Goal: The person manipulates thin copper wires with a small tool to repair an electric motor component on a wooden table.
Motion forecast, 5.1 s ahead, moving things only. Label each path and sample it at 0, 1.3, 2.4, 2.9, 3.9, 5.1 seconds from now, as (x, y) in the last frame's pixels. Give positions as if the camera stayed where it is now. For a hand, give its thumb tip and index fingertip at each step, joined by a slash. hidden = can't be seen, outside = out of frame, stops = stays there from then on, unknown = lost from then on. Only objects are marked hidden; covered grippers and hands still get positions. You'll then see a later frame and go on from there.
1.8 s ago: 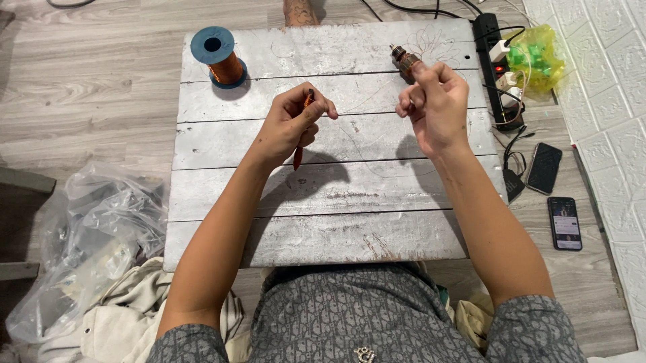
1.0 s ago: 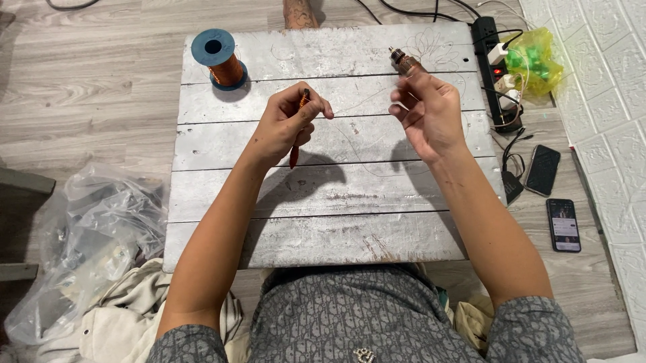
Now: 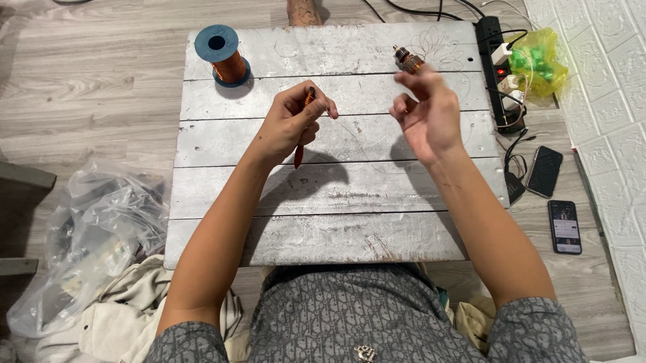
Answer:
thin copper wire strand: (363, 115) (353, 96) (356, 100) (359, 100) (362, 101) (361, 93)
left hand: (325, 97)/(319, 111) (307, 81)/(307, 94) (311, 82)/(311, 92) (320, 86)/(319, 97) (328, 91)/(327, 102) (307, 78)/(311, 91)
right hand: (417, 73)/(418, 78) (408, 101)/(411, 58) (413, 103)/(428, 125) (396, 93)/(402, 48) (395, 85)/(400, 52) (384, 115)/(405, 130)

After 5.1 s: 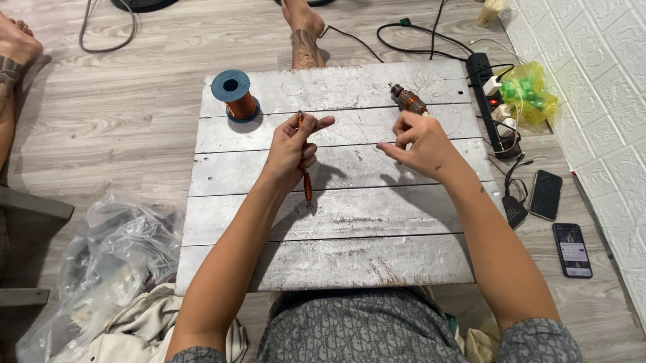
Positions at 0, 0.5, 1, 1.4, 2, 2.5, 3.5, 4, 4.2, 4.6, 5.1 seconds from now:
orange pen-shaped tool: (304, 159) (303, 165) (307, 164) (308, 162) (310, 160) (312, 163) (289, 153) (209, 118) (149, 108) (128, 135) (140, 136)
thin copper wire strand: (361, 125) (355, 126) (365, 121) (362, 126) (356, 124) (355, 132) (341, 119) (293, 116) (274, 106) (253, 124) (260, 134)
left hand: (312, 113)/(315, 124) (310, 115)/(311, 126) (315, 116)/(315, 127) (317, 117)/(318, 128) (317, 117)/(319, 127) (316, 118)/(319, 128) (288, 106)/(290, 116) (192, 63)/(204, 77) (125, 46)/(138, 62) (100, 78)/(115, 96) (120, 78)/(128, 93)
right hand: (383, 145)/(404, 157) (381, 151)/(403, 169) (405, 111)/(401, 115) (402, 113)/(396, 113) (378, 134)/(381, 94) (406, 121)/(421, 146) (391, 119)/(379, 131) (358, 149)/(363, 165) (360, 139)/(356, 150) (360, 164)/(351, 156) (364, 177)/(364, 172)

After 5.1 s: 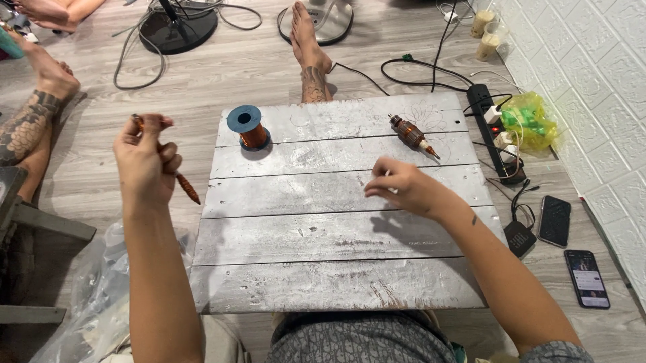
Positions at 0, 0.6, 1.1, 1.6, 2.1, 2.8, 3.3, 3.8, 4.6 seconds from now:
orange pen-shaped tool: (167, 161) (160, 174) (169, 190) (176, 192) (177, 201) (186, 190) (251, 172) (318, 153) (310, 177)
thin copper wire strand: (273, 159) (284, 148) (289, 158) (293, 150) (313, 167) (329, 167) (351, 150) (369, 155) (346, 177)
left hand: (153, 112)/(159, 124) (142, 128)/(147, 141) (154, 147)/(157, 158) (162, 150)/(166, 160) (183, 158)/(186, 164) (183, 150)/(189, 166) (222, 141)/(226, 144) (336, 156)/(326, 156) (343, 180)/(339, 173)
right hand: (369, 199)/(370, 195) (392, 163)/(389, 153) (395, 154)/(396, 151) (410, 138)/(407, 142) (458, 174)/(448, 174) (486, 168)/(478, 173) (493, 159)/(485, 149) (398, 163)/(394, 114) (344, 180)/(342, 180)

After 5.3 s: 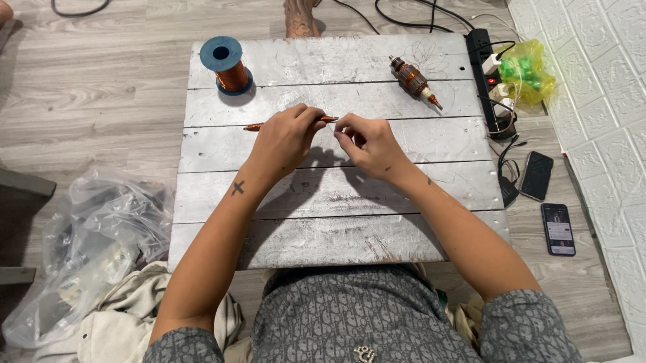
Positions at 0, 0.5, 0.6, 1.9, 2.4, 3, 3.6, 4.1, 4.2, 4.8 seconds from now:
orange pen-shaped tool: (291, 124) (295, 137) (298, 133) (319, 140) (320, 159) (317, 142) (313, 135) (327, 163) (325, 158) (314, 137)
thin copper wire strand: (336, 125) (336, 132) (333, 129) (331, 143) (335, 147) (332, 141) (329, 138) (335, 149) (334, 147) (328, 136)
left hand: (323, 122)/(322, 119) (332, 136)/(329, 134) (326, 128)/(325, 129) (325, 144)/(325, 143) (330, 163)/(332, 164) (323, 148)/(324, 148) (318, 140)/(320, 140) (333, 168)/(331, 169) (331, 162)/(330, 162) (319, 140)/(322, 145)
right hand: (340, 136)/(334, 135) (339, 138)/(336, 135) (340, 140)/(337, 139) (335, 150)/(333, 148) (336, 135)/(338, 136) (330, 148)/(331, 146) (333, 147)/(331, 145) (338, 134)/(335, 134) (338, 136)/(336, 136) (334, 149)/(330, 147)

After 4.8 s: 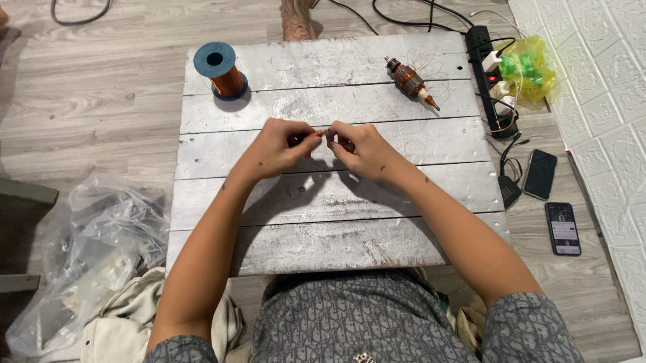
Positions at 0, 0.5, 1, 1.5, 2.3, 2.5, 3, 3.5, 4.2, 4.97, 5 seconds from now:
orange pen-shaped tool: (313, 135) (316, 138) (312, 133) (316, 141) (320, 144) (316, 134) (300, 107) (308, 116) (308, 119) (319, 125) (319, 125)
thin copper wire strand: (327, 134) (330, 140) (327, 133) (327, 142) (329, 144) (329, 133) (348, 90) (348, 101) (339, 113) (344, 128) (344, 130)
left hand: (318, 138)/(321, 143) (326, 142)/(323, 146) (316, 134)/(317, 145) (326, 144)/(323, 150) (328, 148)/(324, 155) (322, 136)/(321, 145) (302, 105)/(304, 128) (314, 117)/(310, 137) (322, 118)/(310, 135) (345, 131)/(317, 144) (345, 131)/(317, 145)
right hand: (333, 147)/(328, 145) (334, 150)/(333, 144) (329, 145)/(328, 144) (331, 153)/(330, 146) (332, 147)/(337, 147) (336, 144)/(332, 142) (392, 89)/(385, 75) (355, 109)/(352, 76) (353, 104)/(348, 98) (360, 106)/(351, 114) (360, 106)/(352, 115)

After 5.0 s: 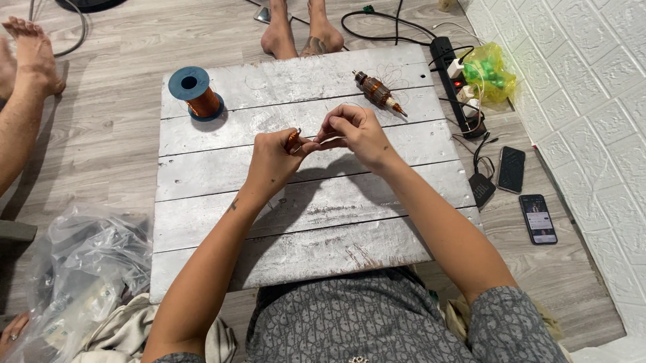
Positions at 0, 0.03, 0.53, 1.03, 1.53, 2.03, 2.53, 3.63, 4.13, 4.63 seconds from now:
orange pen-shaped tool: (292, 139) (292, 139) (286, 138) (287, 139) (290, 138) (284, 139) (279, 137) (282, 140) (274, 134) (294, 146)
thin copper wire strand: (316, 141) (317, 142) (338, 137) (336, 128) (339, 129) (331, 134) hidden (329, 138) (326, 133) (338, 140)
left hand: (317, 144)/(291, 158) (317, 144)/(291, 159) (312, 144)/(285, 157) (312, 145)/(287, 156) (314, 145)/(290, 157) (305, 144)/(283, 155) (304, 140)/(277, 152) (306, 141)/(281, 159) (304, 138)/(280, 157) (314, 146)/(293, 163)
right hand: (330, 118)/(322, 127) (330, 119)/(323, 127) (361, 117)/(355, 112) (353, 113)/(352, 99) (359, 111)/(361, 119) (361, 118)/(344, 116) (351, 122)/(365, 130) (348, 151)/(337, 132) (352, 131)/(349, 130) (391, 102)/(375, 91)

